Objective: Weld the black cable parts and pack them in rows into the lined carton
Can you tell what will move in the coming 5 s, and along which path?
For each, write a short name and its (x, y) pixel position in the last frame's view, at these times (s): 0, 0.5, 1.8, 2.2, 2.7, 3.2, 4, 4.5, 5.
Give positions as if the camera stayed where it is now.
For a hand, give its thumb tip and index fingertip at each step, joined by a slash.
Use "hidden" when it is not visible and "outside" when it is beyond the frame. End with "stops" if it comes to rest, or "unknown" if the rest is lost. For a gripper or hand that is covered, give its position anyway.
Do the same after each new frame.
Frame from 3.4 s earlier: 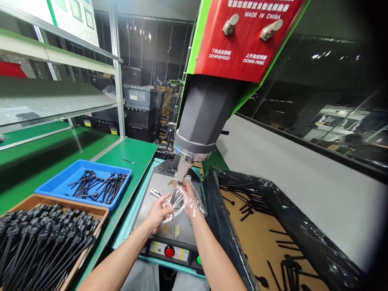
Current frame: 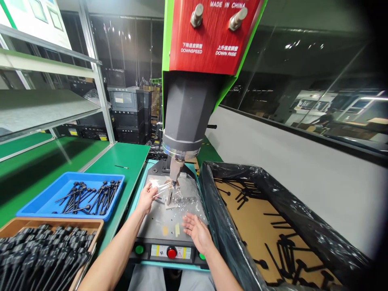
clear plastic film sheet: (174, 195) (175, 193) (173, 195) (173, 195) (173, 195) (173, 195) (174, 199) (181, 199) (179, 200)
black cable part with round head: (170, 195) (170, 195) (170, 195) (170, 195) (170, 195) (170, 195) (170, 195) (171, 197) (174, 203)
left hand: (159, 186)/(155, 180) (157, 183)/(153, 178) (137, 245)/(132, 229) (137, 246)/(132, 229) (150, 211)/(146, 201) (161, 206)/(159, 199) (164, 209)/(161, 197) (166, 209)/(163, 195) (162, 199)/(155, 185)
right hand: (195, 214)/(187, 214) (194, 213)/(186, 213) (207, 254)/(215, 241) stops

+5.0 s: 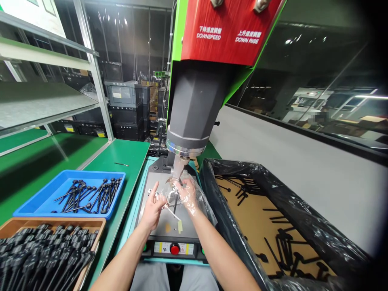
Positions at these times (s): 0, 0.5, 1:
clear plastic film sheet: (182, 198) (178, 200) (175, 193)
black cable part with round head: (176, 200) (182, 244) (179, 239)
left hand: (166, 198)/(158, 183) (162, 203)/(157, 192) (161, 231)/(160, 222)
right hand: (176, 182)/(180, 184) (170, 220)/(170, 221) (175, 247)/(175, 234)

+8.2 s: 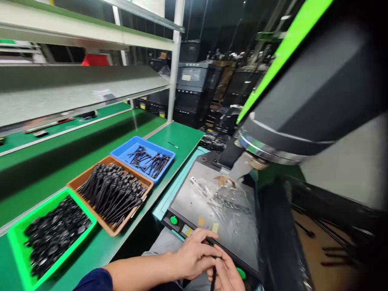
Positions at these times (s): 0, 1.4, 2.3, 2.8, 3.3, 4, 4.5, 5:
clear plastic film sheet: (224, 200) (221, 196) (234, 201) (232, 200) (229, 200) (224, 198) (222, 195) (225, 197)
black cable part with round head: (214, 271) (217, 199) (223, 193) (227, 189) (223, 190) (219, 190) stops
left hand: (220, 266)/(226, 258) (205, 195)/(207, 176) (209, 201)/(206, 180) (208, 200)/(205, 179) (205, 200)/(204, 179) (199, 201)/(197, 181) (199, 202)/(197, 184) (197, 204)/(196, 189)

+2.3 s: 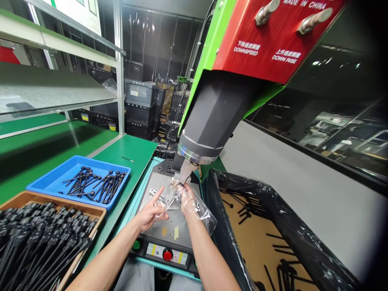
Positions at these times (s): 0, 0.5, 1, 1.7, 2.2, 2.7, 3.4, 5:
clear plastic film sheet: (185, 201) (184, 201) (181, 202) (178, 201) stops
left hand: (166, 210)/(162, 190) (165, 209)/(161, 189) (163, 210)/(160, 189) (157, 213)/(154, 194) (158, 214)/(155, 197) (156, 217)/(155, 202) (151, 225)/(149, 213) unknown

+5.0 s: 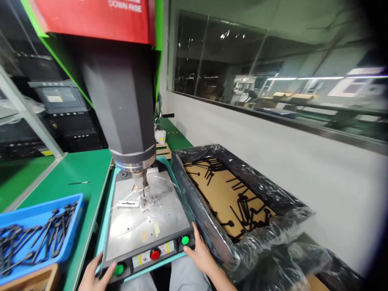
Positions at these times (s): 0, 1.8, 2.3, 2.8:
clear plastic film sheet: (144, 200) (144, 202) (138, 197) (150, 206)
black cable part with round head: (142, 200) hidden hidden (161, 243)

